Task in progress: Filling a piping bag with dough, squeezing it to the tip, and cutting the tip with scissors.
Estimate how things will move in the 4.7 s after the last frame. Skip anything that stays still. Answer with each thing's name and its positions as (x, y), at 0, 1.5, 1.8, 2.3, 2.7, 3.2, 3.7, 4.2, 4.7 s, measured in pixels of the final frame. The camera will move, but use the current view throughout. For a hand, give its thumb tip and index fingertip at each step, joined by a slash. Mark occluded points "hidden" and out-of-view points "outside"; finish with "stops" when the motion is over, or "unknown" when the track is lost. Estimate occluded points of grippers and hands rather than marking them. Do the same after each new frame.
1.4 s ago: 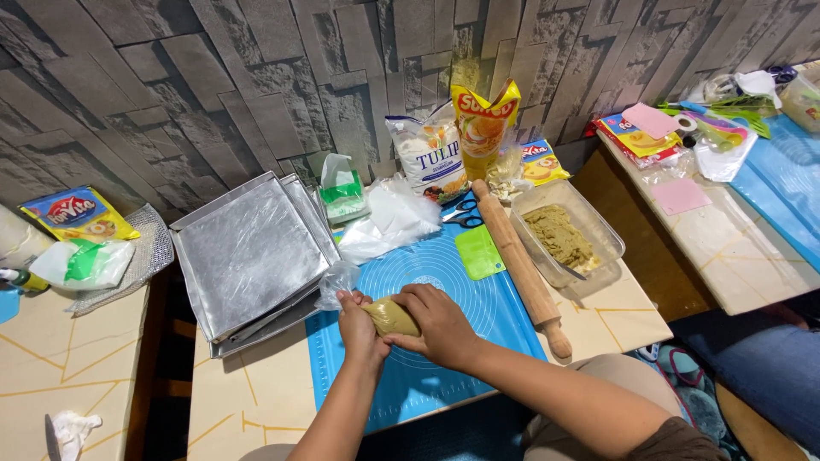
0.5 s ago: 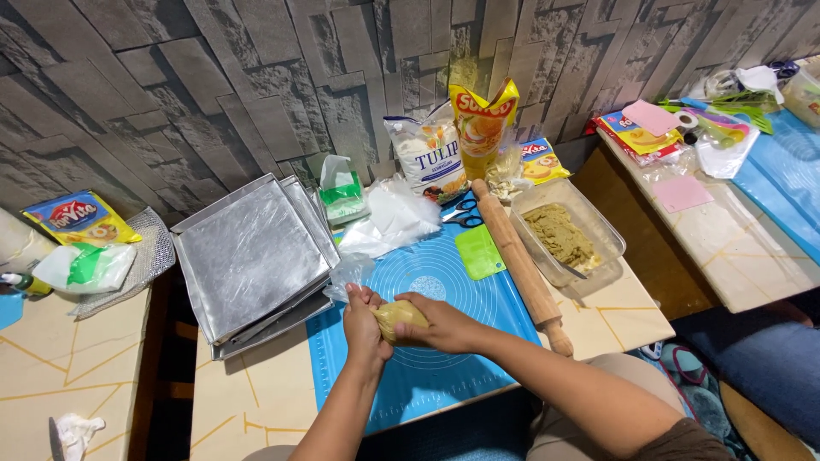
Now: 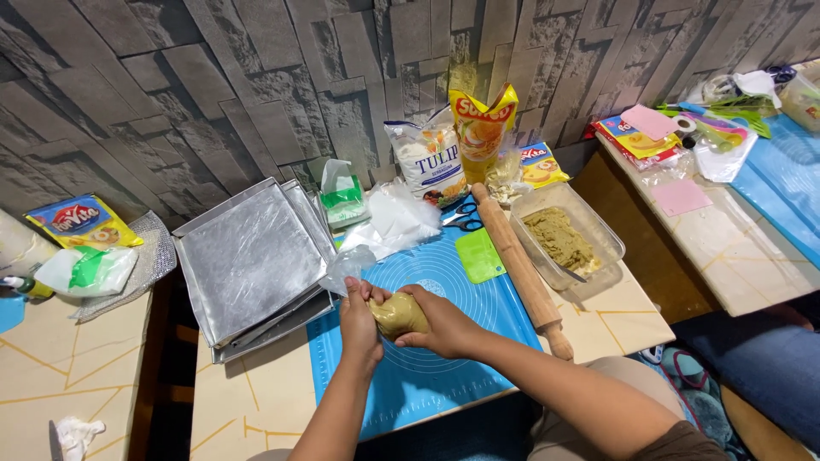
clear piping bag filled with dough: (396, 315) (442, 330) (441, 335) (447, 339) (451, 338) (443, 341) (399, 309) (448, 277) (438, 304)
left hand: (343, 278)/(367, 297) (439, 320)/(453, 305) (434, 325)/(450, 301) (441, 316)/(459, 317) (444, 320)/(449, 327) (441, 329)/(459, 310) (382, 318)/(391, 317) (434, 316)/(448, 321) (468, 342)/(435, 298)
right hand: (395, 346)/(398, 292) (424, 297)/(442, 321) (424, 326)/(422, 332) (448, 261)/(455, 293) (433, 272)/(444, 302) (419, 308)/(433, 336) (425, 283)/(415, 304) (438, 259)/(449, 259) (419, 298)/(426, 270)

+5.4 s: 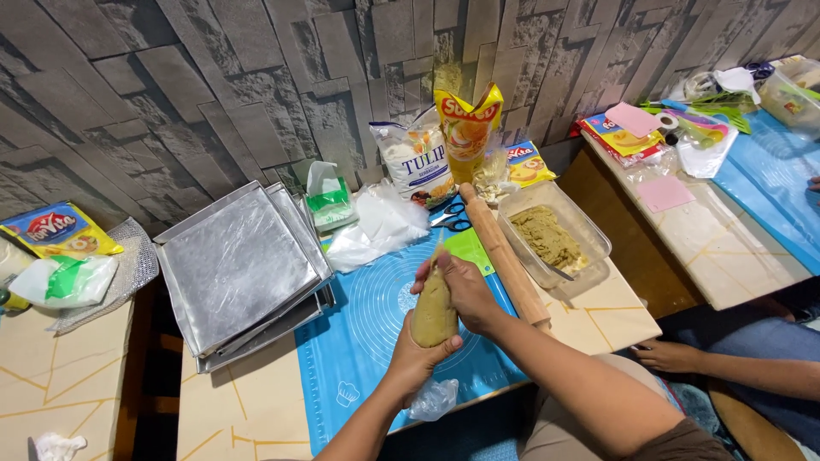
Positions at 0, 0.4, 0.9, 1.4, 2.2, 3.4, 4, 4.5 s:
left hand: (461, 338)/(434, 310) (462, 337)/(435, 316) (444, 326)/(439, 333) (447, 329)/(441, 336) (453, 335)/(445, 336) (454, 335)/(449, 322) (443, 330)/(441, 342) (432, 326)/(435, 343)
right hand: (441, 252)/(421, 276) (445, 247)/(431, 267) (418, 280)/(418, 280) (428, 267)/(415, 277) (437, 256)/(414, 262) (432, 262)/(423, 270) (417, 282)/(418, 293) (440, 265)/(407, 268)

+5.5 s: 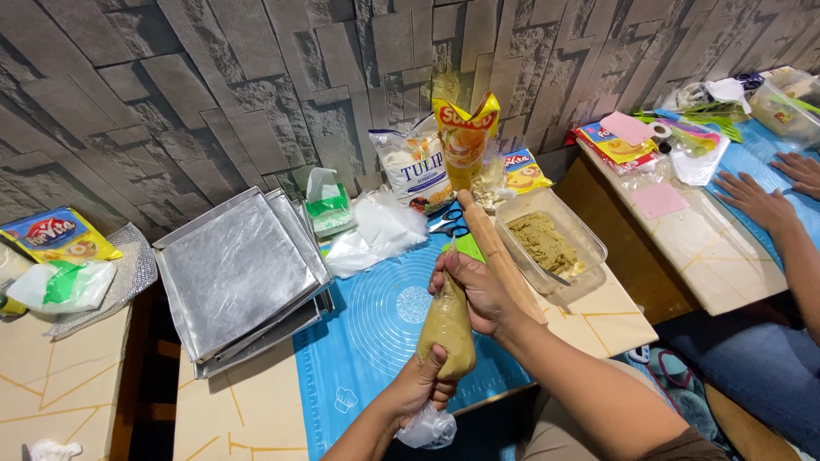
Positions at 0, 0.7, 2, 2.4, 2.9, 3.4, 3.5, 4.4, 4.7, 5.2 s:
clear piping bag filled with dough: (446, 330) (430, 318) (385, 297) (354, 279) (360, 280) (370, 290) (371, 294) (388, 309) stops
black-handled scissors: (447, 223) (447, 223) (447, 223) (447, 223) (426, 212) (475, 213) (469, 222) (462, 259) stops
left hand: (441, 344)/(445, 368) (433, 334)/(444, 346) (395, 318)/(382, 307) (362, 300)/(343, 287) (368, 300)/(357, 290) (372, 317)/(365, 292) (372, 320)/(366, 295) (386, 337)/(379, 311) stops
right hand: (450, 252)/(442, 269) (412, 295)/(415, 296) (468, 208)/(457, 213) (446, 226)/(452, 223) (443, 219)/(445, 216) (496, 228)/(501, 203) (492, 247)/(496, 245) (475, 305)/(470, 271) (474, 305)/(469, 274) (474, 305)/(473, 278)

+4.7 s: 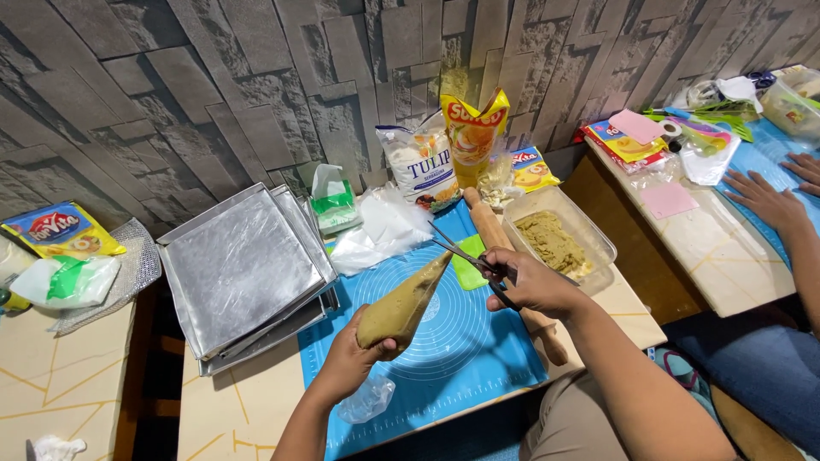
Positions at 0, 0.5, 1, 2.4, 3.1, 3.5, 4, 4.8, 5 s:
clear piping bag filled with dough: (398, 311) (400, 311) (399, 311) (361, 290) (375, 294) (410, 301) (436, 317) (443, 330) (445, 333)
black-handled scissors: (477, 262) (476, 262) (476, 262) (464, 264) (466, 263) (459, 258) stops
left hand: (397, 340)/(389, 315) (398, 340)/(389, 317) (398, 339)/(390, 318) (356, 317)/(362, 313) (369, 320)/(376, 327) (413, 330)/(407, 302) (440, 340)/(437, 311) (430, 351)/(448, 361) (433, 354)/(448, 362)
right hand: (483, 307)/(478, 274) (484, 306)/(482, 279) (484, 306)/(482, 280) (455, 274)/(479, 285) (464, 258)/(465, 252) (433, 285)/(409, 261) (433, 288)/(421, 293) (455, 286)/(430, 290) (454, 290)/(441, 299)

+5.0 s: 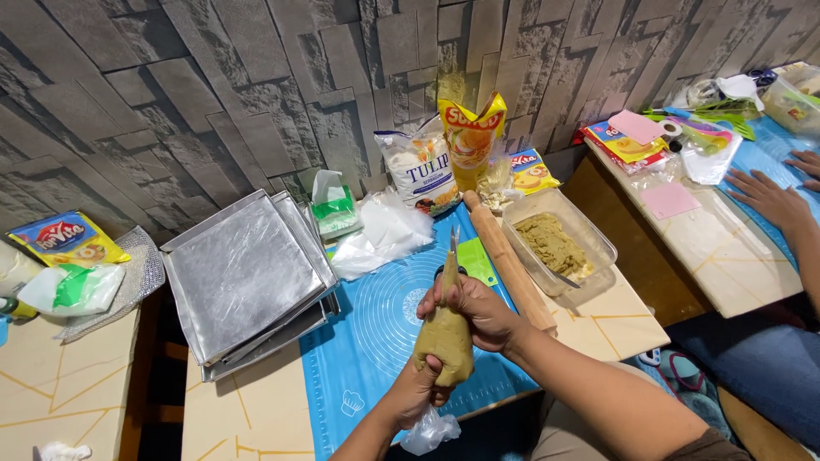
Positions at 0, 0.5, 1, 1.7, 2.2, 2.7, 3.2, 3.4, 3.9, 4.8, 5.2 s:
clear piping bag filled with dough: (443, 334) (444, 334) (447, 338) (448, 345) (439, 327) (421, 316) (426, 313) (421, 306) (428, 283) (435, 273) (439, 271)
left hand: (432, 356)/(447, 363) (431, 352)/(449, 365) (440, 362)/(459, 355) (432, 364)/(461, 377) (426, 353)/(449, 348) (453, 351)/(448, 320) (451, 351)/(448, 322) (448, 343)/(445, 316) (439, 340)/(431, 330) (422, 331)/(428, 324) (430, 326)/(437, 340)
right hand: (449, 291)/(438, 301) (458, 288)/(422, 290) (426, 316)/(431, 322) (457, 303)/(432, 303) (437, 317)/(410, 293) (401, 355)/(414, 292) (404, 353)/(413, 288) (404, 345)/(420, 282) (409, 325)/(420, 282) (411, 318)/(418, 287) (427, 317)/(414, 299)

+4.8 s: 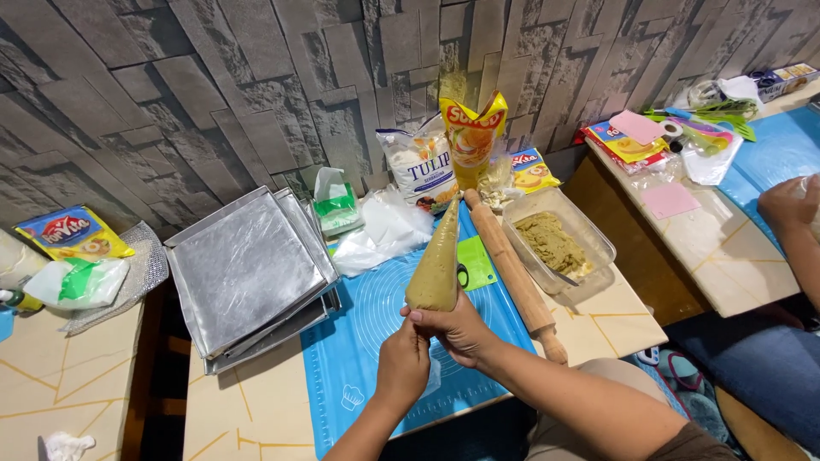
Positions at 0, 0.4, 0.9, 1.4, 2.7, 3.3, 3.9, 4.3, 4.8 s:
clear piping bag filled with dough: (436, 270) (439, 268) (409, 302) (354, 304) (359, 309) (373, 310) (360, 319) (369, 313) (392, 327)
left hand: (422, 328)/(428, 321) (430, 323)/(437, 337) (403, 338)/(412, 281) (355, 291)/(347, 286) (369, 302)/(357, 288) (364, 296)/(369, 290) (381, 305)/(362, 300) (389, 310)/(369, 291) (423, 332)/(400, 309)
right hand: (411, 315)/(419, 284) (427, 314)/(414, 296) (415, 353)/(410, 287) (416, 298)/(402, 289) (413, 309)/(422, 330) (411, 353)/(391, 322) (427, 315)/(422, 314) (424, 313)/(419, 332) (430, 293)/(408, 314)

